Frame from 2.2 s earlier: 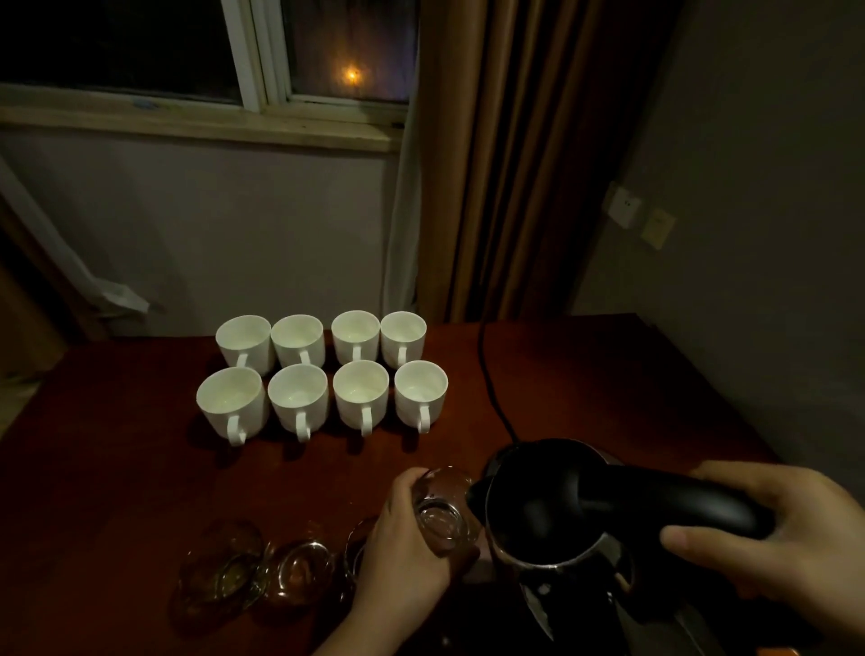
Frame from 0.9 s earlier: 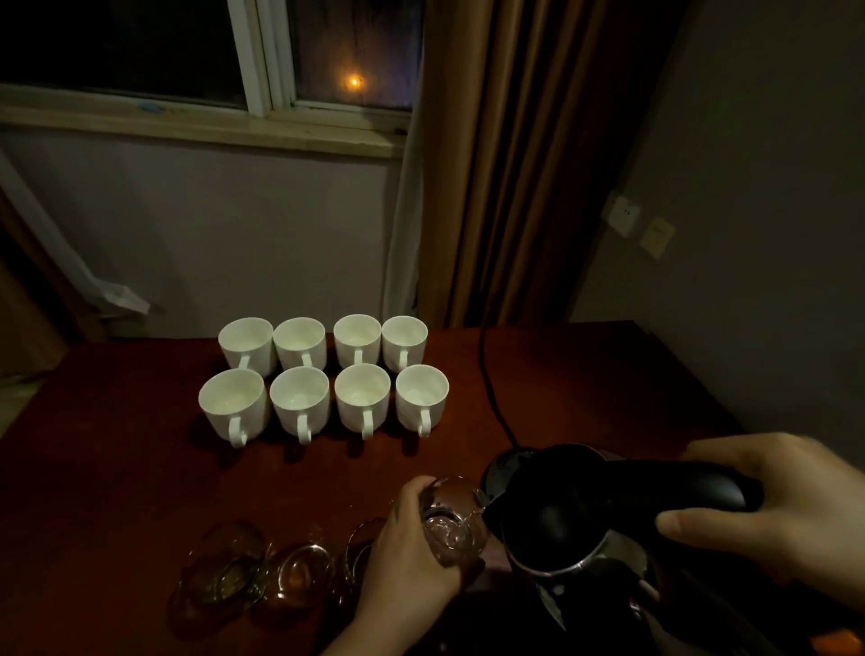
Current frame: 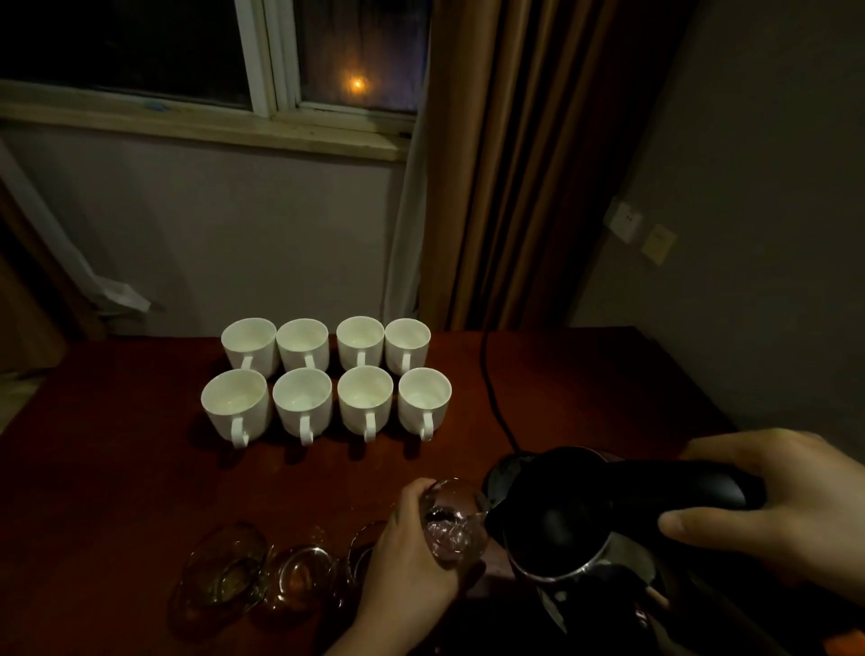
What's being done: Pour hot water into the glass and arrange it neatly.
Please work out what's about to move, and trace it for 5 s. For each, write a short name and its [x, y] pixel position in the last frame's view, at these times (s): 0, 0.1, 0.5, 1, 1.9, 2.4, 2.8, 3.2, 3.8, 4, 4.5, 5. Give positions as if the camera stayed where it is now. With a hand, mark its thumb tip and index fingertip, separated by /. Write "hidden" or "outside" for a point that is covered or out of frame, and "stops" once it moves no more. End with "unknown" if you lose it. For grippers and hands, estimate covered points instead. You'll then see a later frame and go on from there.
steel electric kettle with black handle: [597, 564] [597, 563] [597, 560] [591, 559] [563, 509] [566, 481] [570, 471] [570, 462] [581, 473] stops
clear glass cup: [453, 522] [452, 521] [452, 519] [448, 515] [426, 496] [420, 488] [418, 483] [420, 479] [412, 472] [385, 466] [283, 455] [246, 466]
left hand: [482, 554]/[445, 476] [484, 555]/[444, 474] [483, 554]/[442, 476] [483, 552]/[439, 472] [465, 534]/[412, 453] [458, 526]/[408, 448] [454, 521]/[411, 448] [452, 515]/[408, 442] [446, 504]/[398, 434] [426, 499]/[375, 432] [304, 473]/[276, 420] [255, 472]/[233, 449]
right hand: [715, 569]/[676, 528] [726, 565]/[671, 519] [724, 553]/[663, 507] [709, 556]/[656, 517] [621, 514]/[633, 511] [609, 485]/[618, 496] [613, 473]/[620, 476] [624, 464]/[632, 464] [617, 466]/[653, 444] [449, 464]/[449, 420] [293, 463]/[285, 442] [237, 469]/[237, 462]

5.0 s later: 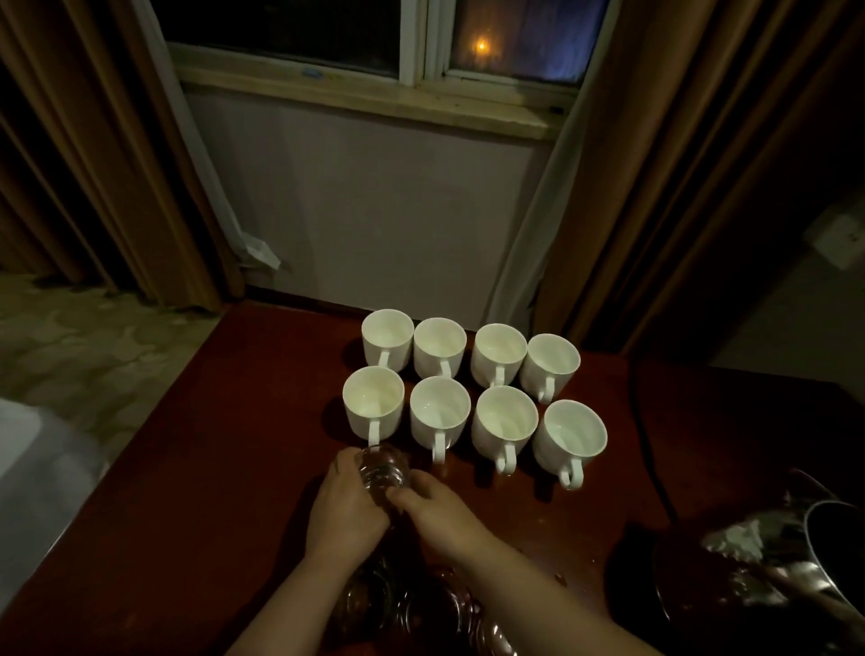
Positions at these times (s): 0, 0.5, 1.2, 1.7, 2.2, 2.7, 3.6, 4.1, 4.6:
clear glass cup: [383, 476] [377, 481] [369, 492] stops
clear glass cup: [489, 633] [489, 633] [489, 633] [520, 636] [533, 638] [602, 629] [648, 623] [652, 621] [593, 573]
left hand: [395, 489]/[373, 457] [378, 495]/[359, 462] [465, 532]/[429, 449] outside/[511, 553] outside/[531, 563] outside/[594, 549] outside/[653, 579] outside/[652, 575] [637, 637]/[588, 530]
right hand: [384, 489]/[379, 475] [369, 497]/[373, 480] [483, 543]/[478, 554] [522, 595]/[514, 591] [543, 609]/[523, 601] [627, 600]/[600, 598] outside outside outside

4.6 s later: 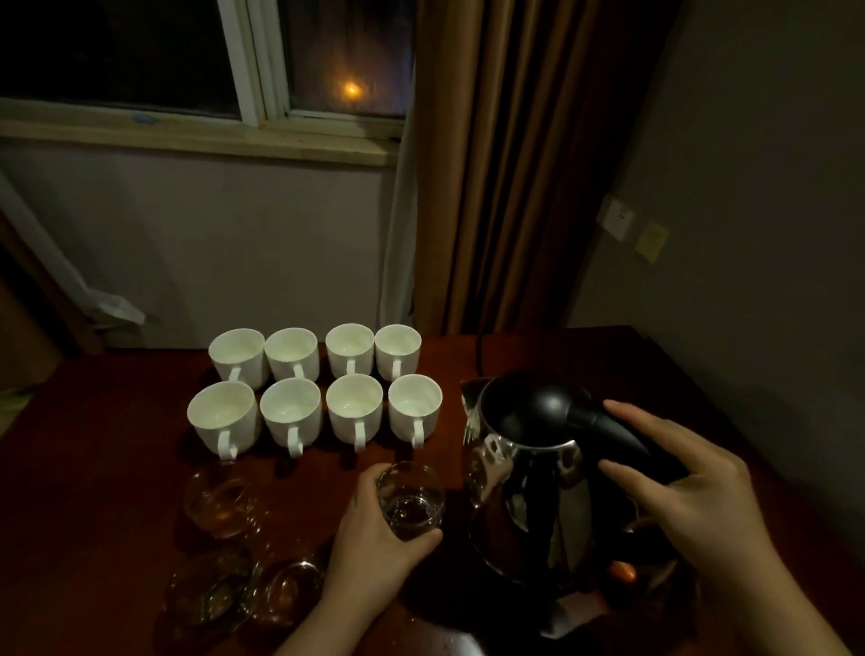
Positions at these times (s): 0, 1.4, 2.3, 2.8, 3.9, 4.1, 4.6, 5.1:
steel electric kettle with black handle: [543, 476] [526, 552] [534, 547] [533, 545] [515, 541] [511, 543] [532, 533] [546, 494]
clear glass cup: [409, 499] [383, 531] [387, 536] [385, 533] [382, 524] [382, 518] [392, 512] [398, 514]
left hand: [445, 537]/[398, 464] [400, 570]/[374, 486] [418, 567]/[380, 489] [409, 564]/[379, 488] [404, 558]/[374, 480] [405, 556]/[374, 479] [426, 547]/[382, 471] [430, 553]/[386, 477]
right hand: [595, 474]/[603, 403] [537, 527]/[493, 473] [529, 511]/[481, 457] [527, 505]/[473, 452] [559, 542]/[505, 447] [573, 562]/[528, 466] [578, 566]/[583, 473] [586, 525]/[612, 465]

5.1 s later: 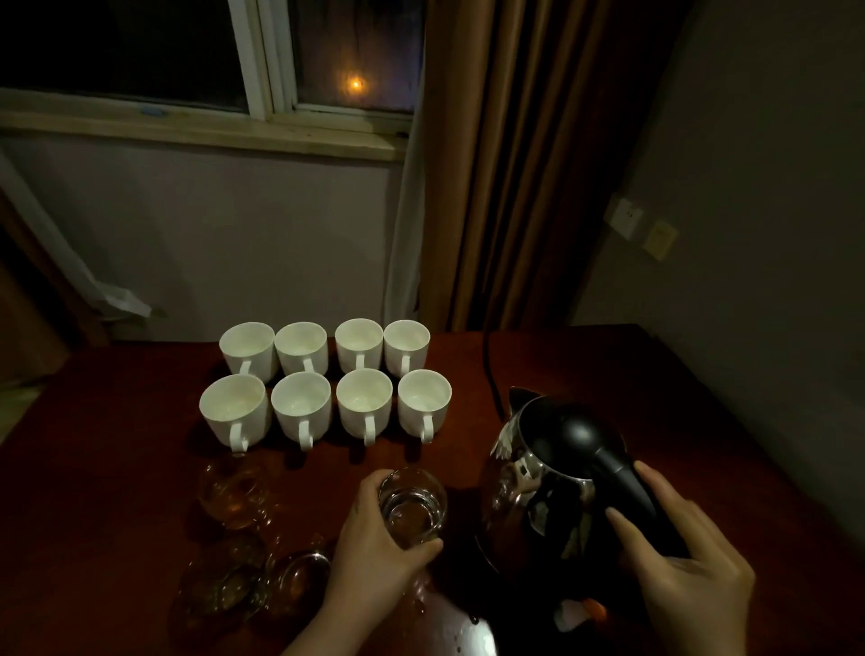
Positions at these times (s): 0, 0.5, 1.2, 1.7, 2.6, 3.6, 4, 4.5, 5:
steel electric kettle with black handle: [557, 490] [557, 462] [558, 462] [581, 460] [573, 472] stops
clear glass cup: [412, 507] [409, 508] [406, 502] [401, 501] [392, 483] [316, 477] [312, 480] [305, 486] [305, 486]
left hand: [444, 546]/[400, 471] [440, 546]/[398, 471] [440, 544]/[403, 474] [433, 542]/[396, 469] [410, 514]/[386, 449] [312, 490]/[290, 451] [318, 493]/[276, 441] [336, 566]/[278, 495] [325, 583]/[293, 501]
right hand: [600, 521]/[631, 462] [598, 487]/[631, 438] [600, 492]/[626, 436] [639, 482]/[671, 431] [402, 491]/[399, 477] [319, 492]/[314, 490] [319, 494]/[311, 482] [317, 533]/[315, 534] [324, 561]/[309, 554]

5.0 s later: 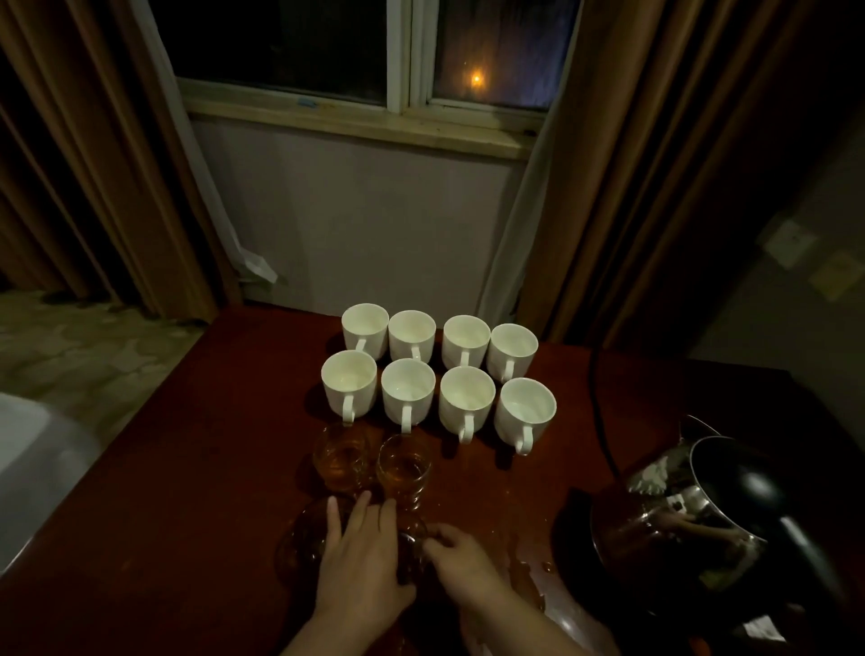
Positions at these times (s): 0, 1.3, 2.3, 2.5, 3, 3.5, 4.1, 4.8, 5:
steel electric kettle with black handle: [689, 525] [701, 521] [688, 554] [677, 578] [683, 609] [688, 617] [697, 633] [701, 642] [702, 645]
clear glass cup: [408, 555] [598, 536] [562, 516] [543, 522] [535, 531] [528, 537] [531, 546] stops
left hand: [416, 567]/[395, 481] [616, 596]/[593, 499] [582, 568]/[552, 472] [557, 572]/[535, 478] [541, 577]/[526, 484] [532, 577]/[520, 484] [538, 579]/[526, 492] [534, 580]/[526, 494] [530, 573]/[524, 491]
right hand: [416, 546]/[403, 534] [775, 560]/[813, 515] [769, 571]/[798, 497] [752, 586]/[764, 505] [706, 574]/[687, 495] [690, 566]/[669, 485] [681, 574]/[659, 487] stops

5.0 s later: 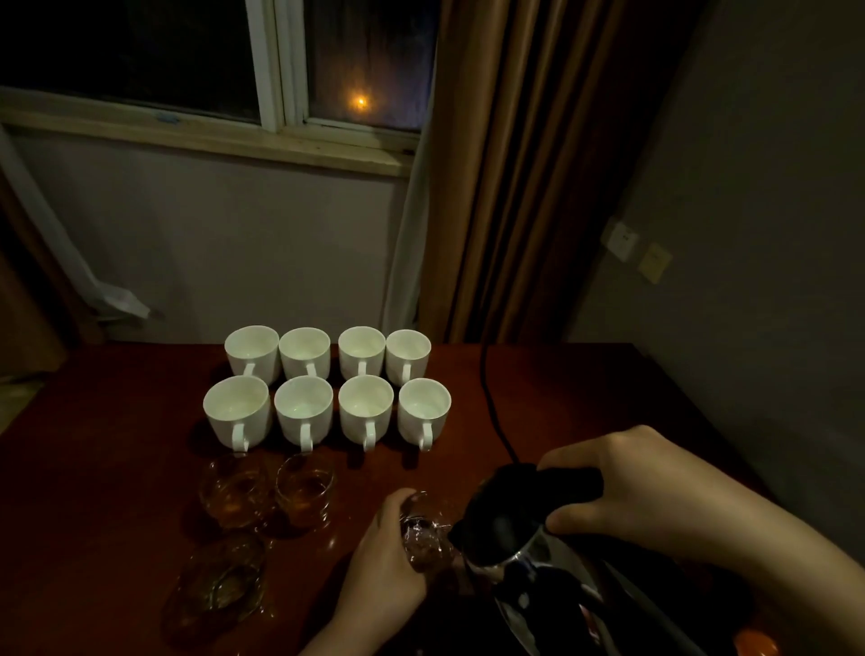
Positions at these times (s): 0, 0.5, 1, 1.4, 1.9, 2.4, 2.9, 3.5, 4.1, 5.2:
steel electric kettle with black handle: [565, 571] [566, 575] [567, 573] [563, 537] [569, 468] [577, 478] [578, 483] [571, 473] stops
clear glass cup: [428, 532] [428, 532] [431, 530] [435, 503] [428, 490] [410, 487] [413, 484] [415, 486] [386, 470] [364, 483]
left hand: [434, 557]/[421, 481] [431, 564]/[417, 482] [442, 562]/[424, 485] [457, 539]/[422, 463] [458, 526]/[414, 453] [442, 526]/[399, 452] [443, 523]/[406, 454] [447, 527]/[407, 454] [374, 479]/[366, 427] [297, 558]/[246, 494]
right hand: [534, 516]/[516, 451] [532, 522]/[514, 455] [551, 522]/[531, 453] [600, 525]/[613, 464] [604, 473]/[642, 428] [621, 484]/[652, 447] [630, 493]/[656, 449] [521, 470]/[522, 440] [382, 486]/[392, 469] [327, 530]/[307, 499]

